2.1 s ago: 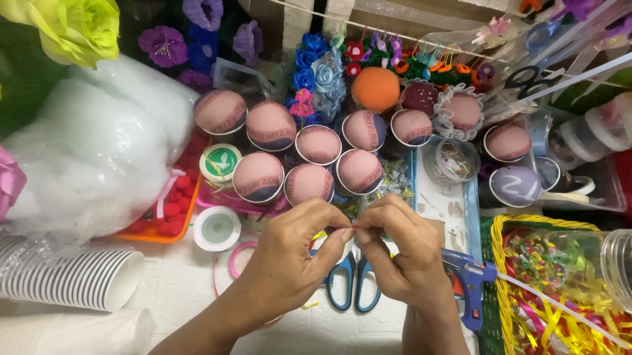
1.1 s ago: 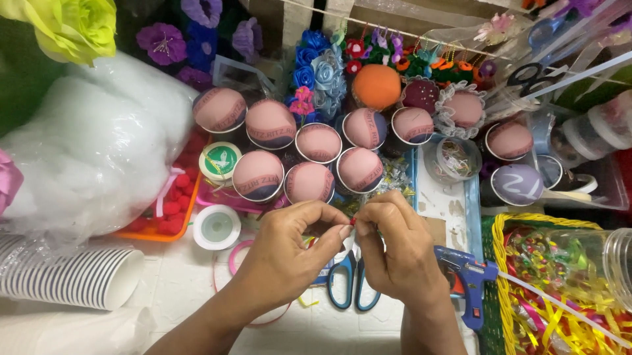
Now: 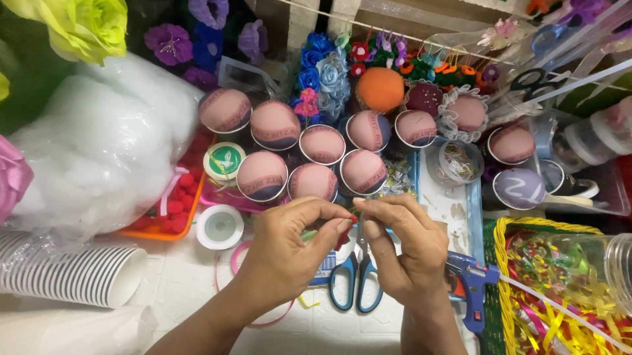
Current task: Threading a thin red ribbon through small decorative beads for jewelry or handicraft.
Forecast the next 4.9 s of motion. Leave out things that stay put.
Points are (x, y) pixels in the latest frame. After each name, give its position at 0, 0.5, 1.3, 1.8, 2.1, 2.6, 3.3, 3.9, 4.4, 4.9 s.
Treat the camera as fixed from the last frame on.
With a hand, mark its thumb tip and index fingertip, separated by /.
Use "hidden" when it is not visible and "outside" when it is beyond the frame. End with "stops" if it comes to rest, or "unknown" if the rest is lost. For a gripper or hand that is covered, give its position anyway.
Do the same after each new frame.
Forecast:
thin red ribbon: (353, 219) (355, 218) (354, 216) (352, 217) (356, 220) (354, 219) (355, 223) (343, 230) (334, 212) (325, 200)
needle with pale thread: (354, 209) hidden hidden (355, 209) hidden hidden hidden (361, 207) (347, 206) (337, 197)
left hand: (345, 221)/(351, 223) (348, 223)/(353, 220) (348, 227)/(356, 223) (346, 221)/(355, 221) (350, 223)/(358, 222) (347, 222)/(351, 226) (352, 228)/(355, 232) (350, 219)/(352, 229) (331, 199)/(339, 223) (319, 191)/(332, 196)
right hand: (370, 220)/(359, 200) (369, 220)/(363, 223) (368, 216)/(362, 222) (373, 224)/(365, 209) (364, 221)/(359, 217) (365, 218)/(363, 225) (364, 217)/(365, 223) (358, 221)/(354, 222) (391, 221)/(390, 195) (417, 224)/(436, 173)

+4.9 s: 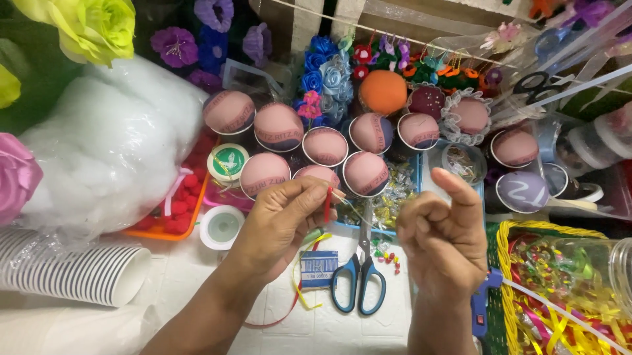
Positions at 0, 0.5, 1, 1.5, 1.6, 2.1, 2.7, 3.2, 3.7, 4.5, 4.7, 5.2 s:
thin red ribbon: (329, 201) (328, 196) (333, 198) (345, 210) (347, 210) (350, 210) (353, 211) (354, 214) (358, 217) (358, 215) (347, 211) (355, 212)
needle with pale thread: (341, 198) (339, 191) (343, 198) (358, 213) (353, 215) (358, 214) (357, 213) (359, 213) (361, 222) (361, 222) (350, 201) hidden
left hand: (323, 192)/(335, 197) (324, 184)/(333, 190) (326, 193)/(335, 207) (339, 201)/(342, 224) (340, 204)/(343, 225) (344, 205)/(346, 224) (347, 207)/(353, 222) (350, 209)/(355, 227) (356, 212)/(357, 236) (355, 211)/(354, 231) (348, 199)/(352, 214) (352, 213)/(350, 228)
right hand: (421, 225)/(440, 174) (462, 253)/(494, 210) (446, 208)/(456, 183) (371, 222)/(365, 214) (366, 223)/(361, 218) (367, 216)/(366, 218) (365, 215)/(364, 220) (365, 216)/(365, 222) (369, 217)/(370, 223) (367, 213)/(370, 223) (382, 199)/(371, 182) (368, 209)/(363, 214)

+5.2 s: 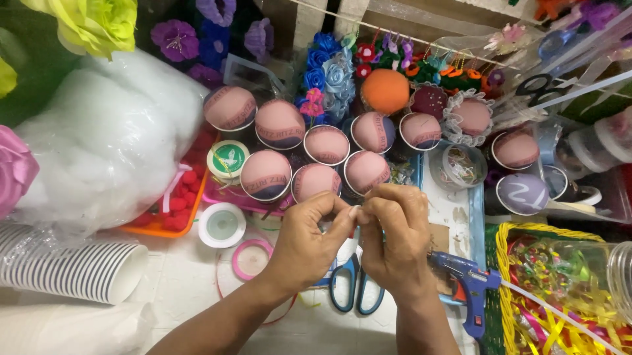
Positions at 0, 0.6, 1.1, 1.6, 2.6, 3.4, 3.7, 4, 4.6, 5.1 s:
needle with pale thread: hidden hidden (452, 221) (513, 242) (362, 219) (360, 216) (358, 214) (357, 214) (360, 216) (364, 221)
right hand: (370, 209)/(365, 214) (363, 210)/(359, 214) (454, 236)/(453, 231) (537, 233)/(526, 235) (370, 221)/(365, 210) (369, 218)/(365, 210) (366, 217)/(363, 212) (363, 217)/(361, 211) (366, 217)/(365, 216) (372, 217)/(375, 227)

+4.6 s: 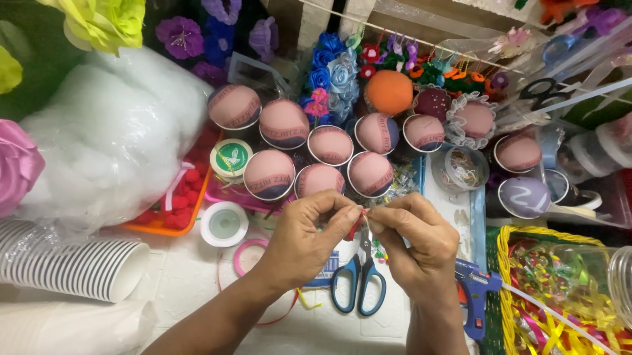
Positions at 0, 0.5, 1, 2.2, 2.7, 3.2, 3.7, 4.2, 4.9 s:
thin red ribbon: (361, 215) (365, 217) (365, 220) (364, 216) (356, 214) (362, 222) (372, 236) (366, 233) (357, 220)
needle with pale thread: (365, 217) (369, 222) (369, 225) (368, 224) (358, 206) (403, 206) (454, 206) (514, 215) (390, 189)
left hand: (358, 210)/(359, 226) (362, 211)/(366, 227) (360, 214)/(365, 230) (360, 212)/(365, 226) (355, 209)/(350, 228) (364, 221)/(357, 237) (370, 229)/(362, 248) (363, 226)/(358, 241) (354, 208)/(359, 226)
right hand: (371, 219)/(370, 217) (377, 218)/(380, 228) (374, 222)/(376, 234) (376, 215)/(366, 229) (364, 215)/(364, 205) (373, 214)/(369, 220) (461, 211)/(458, 212) (532, 207)/(522, 211) (404, 193)/(396, 188)

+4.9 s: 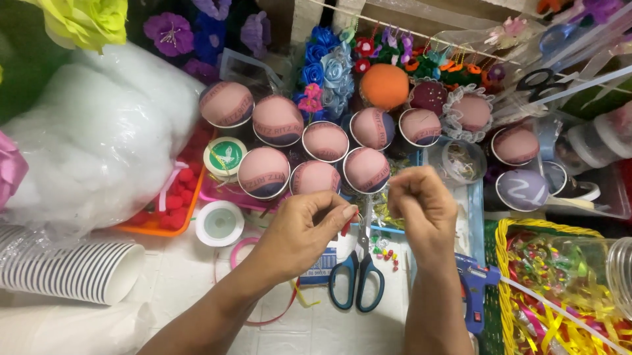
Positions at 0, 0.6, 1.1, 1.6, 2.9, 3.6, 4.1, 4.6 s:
thin red ribbon: (354, 216) (352, 210) (354, 209) (347, 200) (355, 205) (349, 205) stops
needle with pale thread: (386, 184) hidden hidden hidden hidden (363, 198) (357, 205) (352, 211)
left hand: (350, 205)/(355, 223) (345, 202)/(348, 222) (348, 213)/(350, 219) (342, 205)/(354, 209) (347, 211)/(349, 214) (349, 207)/(352, 217) (346, 205)/(351, 212) (341, 201)/(346, 210)
right hand: (401, 188)/(393, 183) (362, 208)/(353, 209) (368, 206)/(361, 208) (360, 203)/(354, 205) (360, 207)/(360, 207) (358, 205)/(353, 207) (361, 207)/(357, 199) (351, 214)/(354, 219)

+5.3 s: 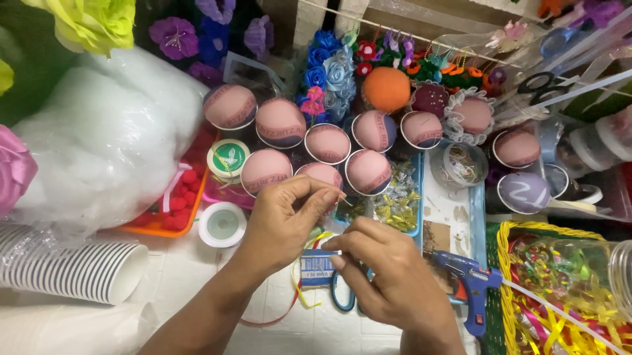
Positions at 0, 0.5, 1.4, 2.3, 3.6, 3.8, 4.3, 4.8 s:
thin red ribbon: (339, 197) (337, 196) (358, 218) (364, 217) (356, 206) stops
needle with pale thread: (334, 253) (348, 227) (379, 204) (370, 229) (369, 210) (365, 212) stops
left hand: (334, 190)/(339, 203) (331, 189)/(340, 198) (354, 212)/(362, 221) (357, 218)/(372, 215) (351, 206)/(360, 208) stops
right hand: (333, 256)/(325, 250) (372, 235)/(354, 223) (392, 187)/(412, 146) (370, 219)/(412, 154) (386, 209)/(376, 209) stops

